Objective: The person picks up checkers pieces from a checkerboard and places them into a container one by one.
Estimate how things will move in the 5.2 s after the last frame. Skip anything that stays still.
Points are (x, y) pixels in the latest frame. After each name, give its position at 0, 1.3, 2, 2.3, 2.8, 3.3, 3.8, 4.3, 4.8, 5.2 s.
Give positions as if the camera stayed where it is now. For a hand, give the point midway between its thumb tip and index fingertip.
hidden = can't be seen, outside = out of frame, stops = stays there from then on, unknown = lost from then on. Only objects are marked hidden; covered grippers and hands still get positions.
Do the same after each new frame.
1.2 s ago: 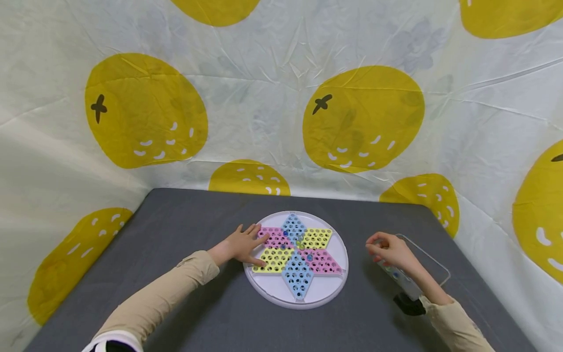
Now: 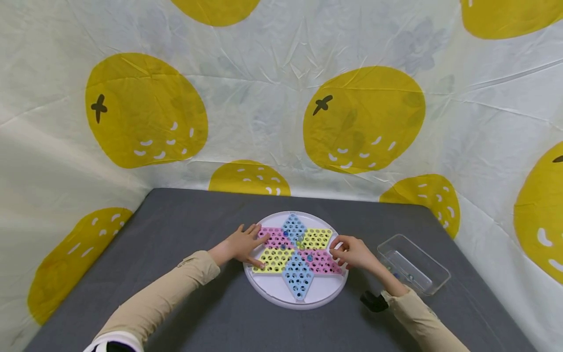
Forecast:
light blue glass marble: (310, 257) (310, 257) (309, 257) (309, 257) (310, 257) (310, 257) (315, 258) (323, 257) (334, 258) (344, 257)
right hand: (337, 253) (316, 258) (314, 261) (314, 261) (315, 261) (316, 261) (321, 262) (330, 260) (340, 260) (350, 259)

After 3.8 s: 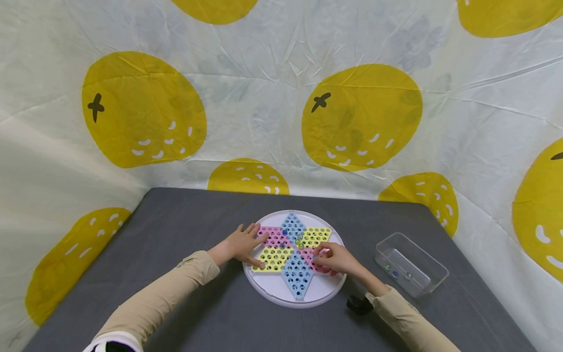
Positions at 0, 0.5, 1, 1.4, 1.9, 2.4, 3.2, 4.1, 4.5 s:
light blue glass marble: (314, 256) (323, 255) (333, 256) (343, 255) (356, 254) (369, 254) (391, 249) (406, 244) (383, 260)
right hand: (320, 261) (329, 259) (340, 258) (349, 257) (360, 256) (375, 255) (397, 250) (412, 246) (414, 245)

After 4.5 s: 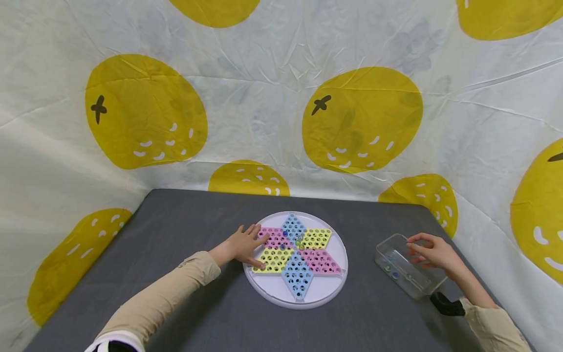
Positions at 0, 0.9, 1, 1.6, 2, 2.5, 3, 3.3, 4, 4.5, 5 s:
right hand: (414, 247) (412, 247) (410, 248) (402, 247) (392, 245) (377, 243) (362, 241) (353, 240) (337, 235) (325, 231) (315, 235)

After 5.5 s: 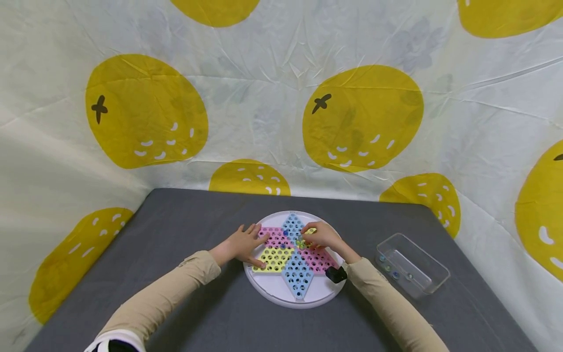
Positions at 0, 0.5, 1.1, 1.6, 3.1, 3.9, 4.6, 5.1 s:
clear greenish glass marble: (302, 238) (302, 238) (301, 237) (302, 238) (318, 237) (335, 248) (357, 252) (371, 253)
right hand: (307, 237) (306, 237) (305, 239) (306, 239) (324, 240) (341, 250) (363, 254) (379, 254)

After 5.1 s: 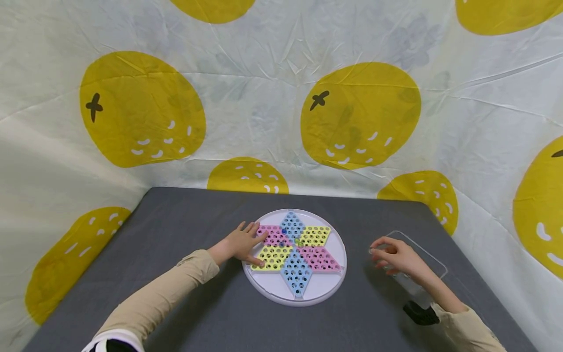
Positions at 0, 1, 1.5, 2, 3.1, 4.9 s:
clear greenish glass marble: (369, 250) (396, 244) (404, 243) (407, 243) hidden hidden
right hand: (378, 251) (403, 246) (411, 246) (414, 245) (417, 247) (390, 249)

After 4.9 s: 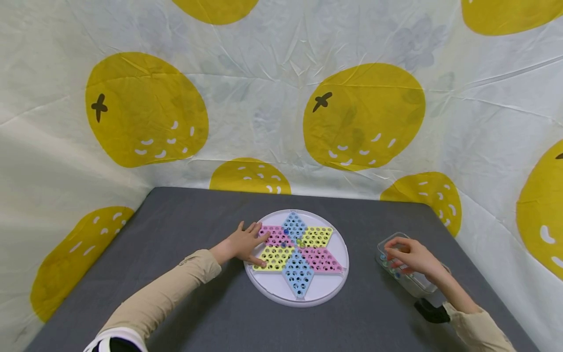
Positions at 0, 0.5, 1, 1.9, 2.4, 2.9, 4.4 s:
right hand: (392, 251) (374, 250) (356, 252) (333, 252) (322, 252) (312, 249) (308, 247)

